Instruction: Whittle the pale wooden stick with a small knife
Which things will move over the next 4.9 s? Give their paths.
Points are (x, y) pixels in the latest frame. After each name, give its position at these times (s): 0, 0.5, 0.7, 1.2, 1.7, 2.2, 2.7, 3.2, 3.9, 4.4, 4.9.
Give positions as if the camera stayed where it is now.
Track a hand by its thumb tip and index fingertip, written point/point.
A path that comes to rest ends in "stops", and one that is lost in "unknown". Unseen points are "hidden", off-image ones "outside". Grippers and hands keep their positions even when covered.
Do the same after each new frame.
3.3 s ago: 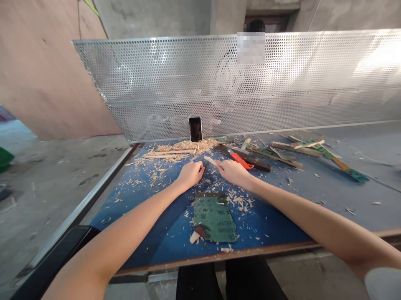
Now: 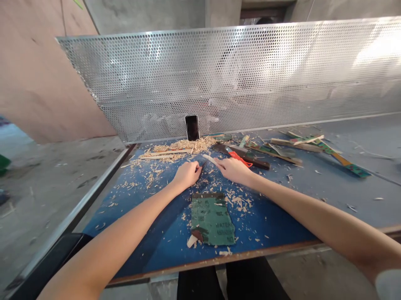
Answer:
pale wooden stick: (211, 159) (212, 159) (212, 159) (212, 159) (211, 160) (205, 167) (215, 158) stops
right hand: (218, 163)/(215, 161) (218, 163)/(215, 160) (217, 163)/(215, 159) (218, 165)/(215, 157) (218, 167)/(213, 158) (214, 175)/(206, 165) (220, 163)/(216, 158) stops

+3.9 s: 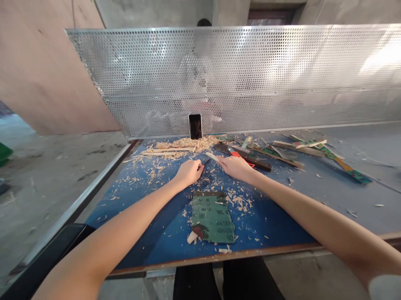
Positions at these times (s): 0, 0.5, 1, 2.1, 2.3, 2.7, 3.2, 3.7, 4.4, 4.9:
pale wooden stick: (214, 157) (215, 158) (215, 158) (215, 159) (215, 159) (215, 159) (214, 159) (208, 165) stops
right hand: (220, 162)/(217, 159) (221, 162)/(217, 158) (220, 163)/(217, 157) (220, 163)/(216, 158) (219, 164)/(216, 159) (219, 163)/(216, 158) (220, 163)/(216, 158) (214, 170)/(208, 163) (216, 170)/(212, 164) (218, 169)/(213, 161)

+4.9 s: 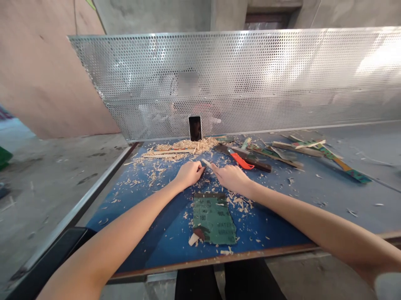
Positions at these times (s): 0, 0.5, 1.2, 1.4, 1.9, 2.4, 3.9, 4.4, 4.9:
right hand: (219, 171)/(213, 163) (217, 170)/(213, 163) (217, 170)/(213, 163) (218, 169)/(213, 164) (216, 170)/(211, 164) (217, 169)/(212, 163) (219, 168)/(214, 164) (220, 167)/(215, 161) (221, 163)/(218, 161)

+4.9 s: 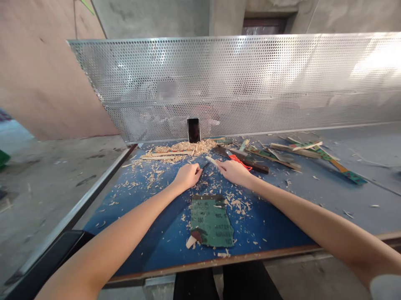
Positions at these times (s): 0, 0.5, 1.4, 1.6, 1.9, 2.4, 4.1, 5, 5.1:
pale wooden stick: (214, 163) (214, 162) (217, 149) (217, 149) (218, 154) (215, 163) (212, 165) stops
right hand: (219, 165)/(216, 163) (220, 166)/(216, 167) (225, 158)/(221, 150) (225, 158)/(221, 150) (224, 160)/(220, 155) (221, 167)/(216, 163) (218, 170)/(213, 166) (215, 170)/(212, 167) (215, 169)/(213, 166)

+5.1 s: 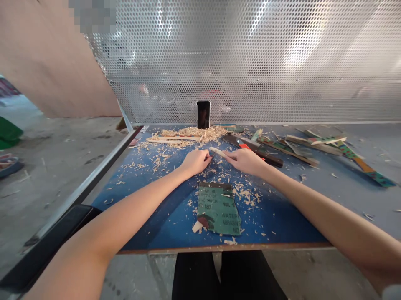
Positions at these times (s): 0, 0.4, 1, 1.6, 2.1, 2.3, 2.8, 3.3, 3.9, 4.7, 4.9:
pale wooden stick: (219, 152) (219, 152) (219, 154) (217, 156) (225, 151) (225, 150) (223, 150) (221, 150) (222, 151) (221, 150) (223, 142)
right hand: (224, 157)/(221, 154) (224, 156)/(221, 153) (224, 158)/(221, 155) (224, 162)/(219, 155) (230, 155)/(226, 153) (230, 155)/(228, 153) (230, 156)/(227, 151) (228, 157)/(226, 150) (229, 157)/(226, 150) (229, 158)/(227, 150) (231, 152)/(230, 143)

